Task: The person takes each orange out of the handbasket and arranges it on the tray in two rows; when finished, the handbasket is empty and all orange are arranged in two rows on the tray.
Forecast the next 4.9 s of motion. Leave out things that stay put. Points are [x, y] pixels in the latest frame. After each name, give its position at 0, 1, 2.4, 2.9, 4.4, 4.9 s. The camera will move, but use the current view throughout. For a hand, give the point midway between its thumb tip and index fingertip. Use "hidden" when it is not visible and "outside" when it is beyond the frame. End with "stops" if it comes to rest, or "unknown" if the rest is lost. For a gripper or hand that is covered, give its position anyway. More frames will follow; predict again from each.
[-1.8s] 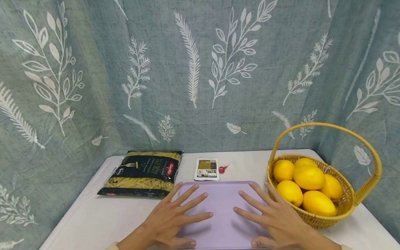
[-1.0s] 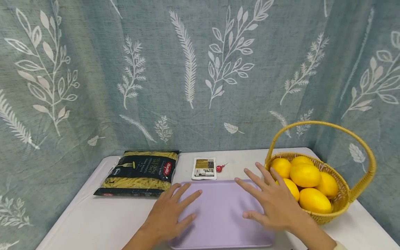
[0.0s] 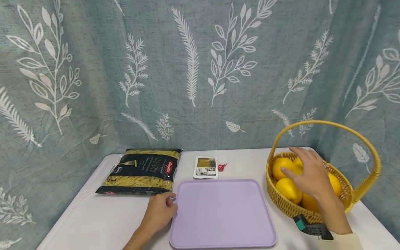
orange: [307, 174] [303, 171] [280, 161] [242, 167] [185, 190] [191, 191]
left hand: [169, 199] [171, 202] [171, 215] stops
right hand: [275, 157] [286, 167] [266, 153] [231, 156] [185, 197] [190, 199]

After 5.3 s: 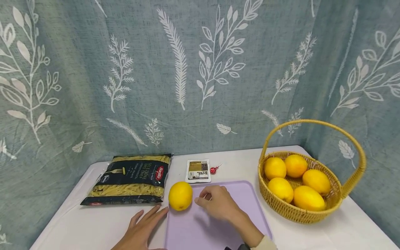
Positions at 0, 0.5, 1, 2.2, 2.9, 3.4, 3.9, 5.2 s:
orange: [275, 169] [275, 169] hidden [272, 168] [271, 169] [272, 164] [277, 157] [234, 169]
right hand: [190, 198] [220, 170] [248, 154] [263, 162] [261, 165] [261, 161] [264, 153] [223, 160]

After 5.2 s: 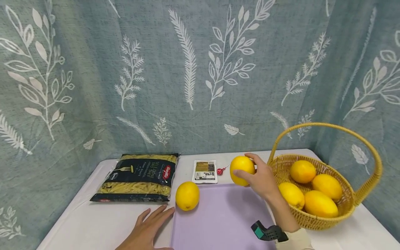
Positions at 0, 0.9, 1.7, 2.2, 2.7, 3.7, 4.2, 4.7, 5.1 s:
orange: [242, 171] [217, 192] stops
right hand: [231, 161] [207, 180] [210, 178] [209, 181] [210, 178] [232, 166] [249, 164] [259, 173] [266, 177]

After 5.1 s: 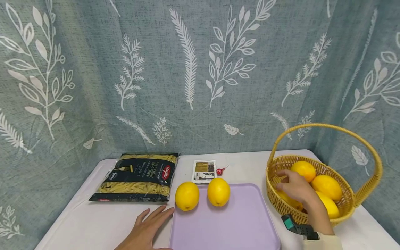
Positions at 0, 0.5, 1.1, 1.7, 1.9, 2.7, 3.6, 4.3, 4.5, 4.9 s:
orange: [288, 197] [287, 192] [286, 189] [280, 178] [274, 176] [246, 188] [244, 191] [250, 190] stops
right hand: [266, 178] [266, 179] [268, 174] [266, 161] [259, 160] [231, 173] [229, 177] [232, 168] [233, 162] [246, 153]

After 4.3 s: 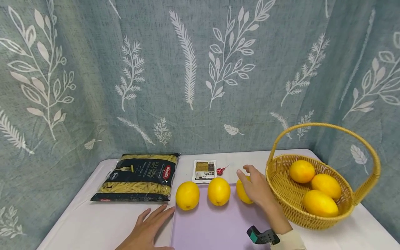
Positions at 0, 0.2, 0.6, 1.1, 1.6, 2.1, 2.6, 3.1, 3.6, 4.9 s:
orange: [302, 172] [302, 172] [302, 172] [302, 172] [302, 172] [297, 176] [288, 181] [288, 177] [287, 170] [225, 184]
right hand: [232, 167] [233, 162] [246, 153] [273, 148] [286, 152] [283, 163] [273, 171] [273, 169] [272, 161] [213, 177]

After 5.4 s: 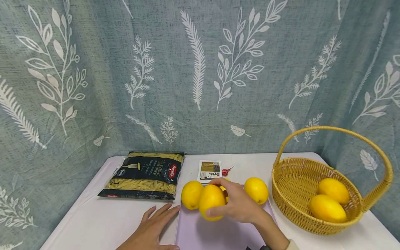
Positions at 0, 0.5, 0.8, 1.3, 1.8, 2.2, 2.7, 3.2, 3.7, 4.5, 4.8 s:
orange: [212, 203] [200, 222] [198, 225] stops
right hand: [199, 195] [187, 213] [184, 216] [182, 218] [181, 218] [183, 217] [195, 202] [217, 183] [248, 168] [302, 163] [307, 167]

